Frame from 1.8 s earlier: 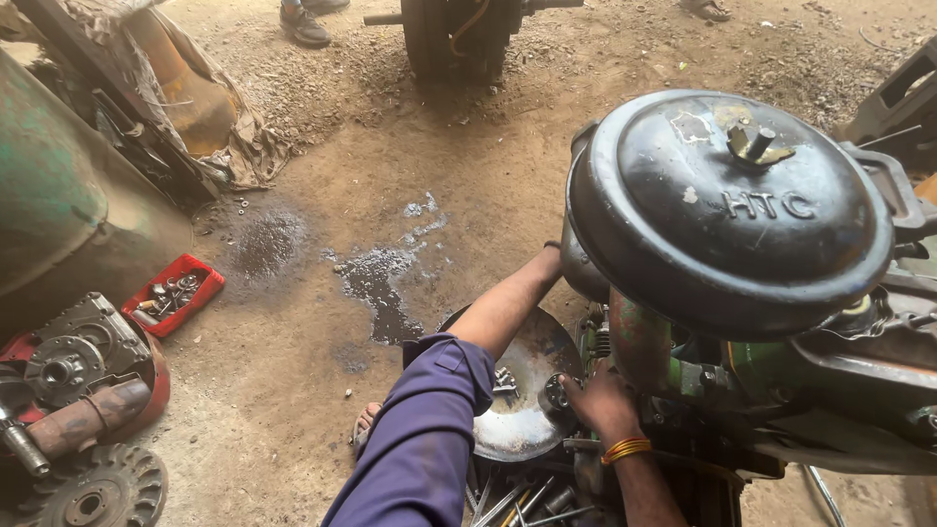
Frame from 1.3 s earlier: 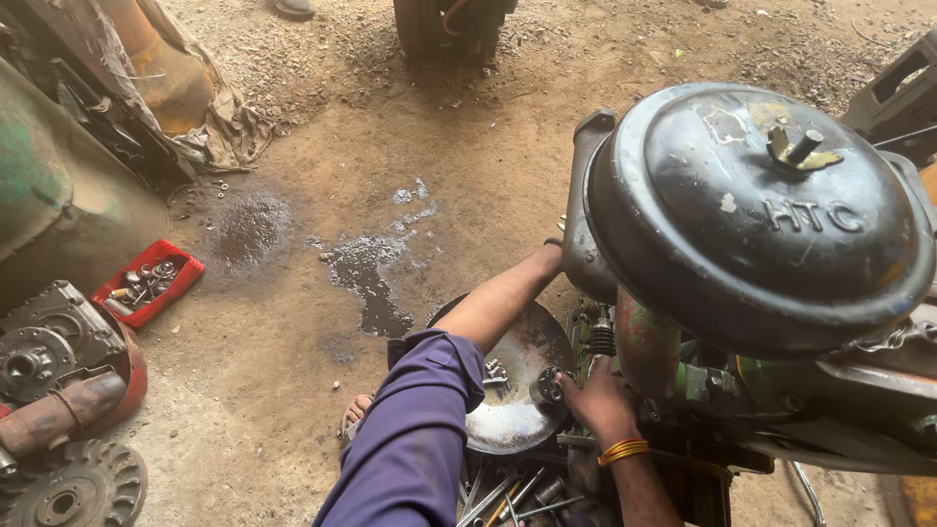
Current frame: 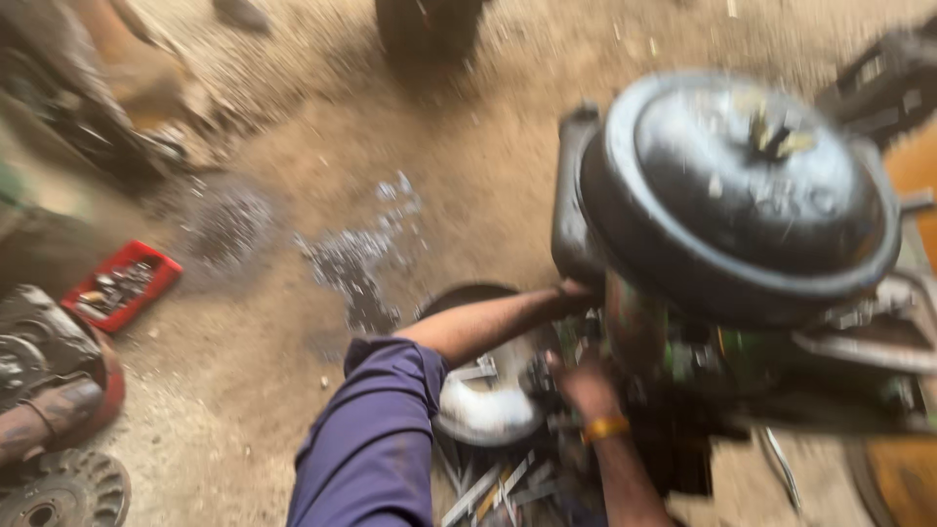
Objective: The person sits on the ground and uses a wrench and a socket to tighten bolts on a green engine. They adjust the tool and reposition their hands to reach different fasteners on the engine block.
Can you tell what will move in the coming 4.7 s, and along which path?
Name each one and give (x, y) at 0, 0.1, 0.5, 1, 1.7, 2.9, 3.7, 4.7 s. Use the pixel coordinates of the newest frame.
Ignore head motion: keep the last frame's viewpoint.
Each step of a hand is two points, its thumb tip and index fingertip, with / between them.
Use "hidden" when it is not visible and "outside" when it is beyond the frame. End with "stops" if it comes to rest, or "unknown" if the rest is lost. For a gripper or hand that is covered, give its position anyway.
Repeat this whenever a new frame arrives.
silver open-end wrench: hidden hidden (539, 280) (581, 202) hidden hidden (557, 219) hidden
left hand: (616, 292)/(614, 296) (632, 295)/(633, 300) (617, 270)/(608, 266) (649, 223)/(649, 215) (685, 289)/(677, 286) (674, 319)/(679, 312) (634, 234)/(617, 231) unknown
right hand: (547, 355)/(588, 344) (550, 360)/(591, 347) (562, 369)/(599, 357) (573, 369)/(613, 362) (583, 371)/(611, 354) (563, 369)/(593, 355) (569, 368)/(610, 358) (555, 366)/(593, 352)

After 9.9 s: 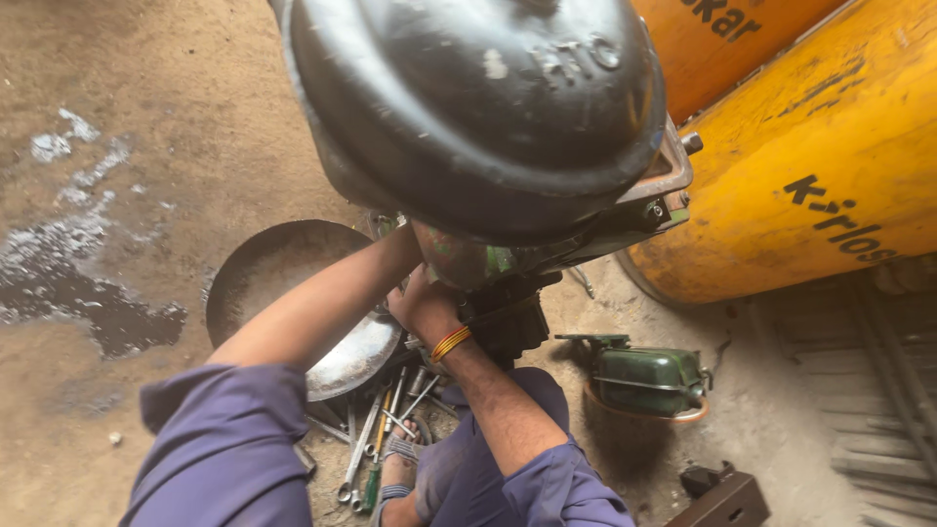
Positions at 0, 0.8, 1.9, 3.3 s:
right hand: (389, 286)/(419, 263) (386, 289)/(421, 258) (384, 288)/(419, 253) (406, 283)/(440, 255)

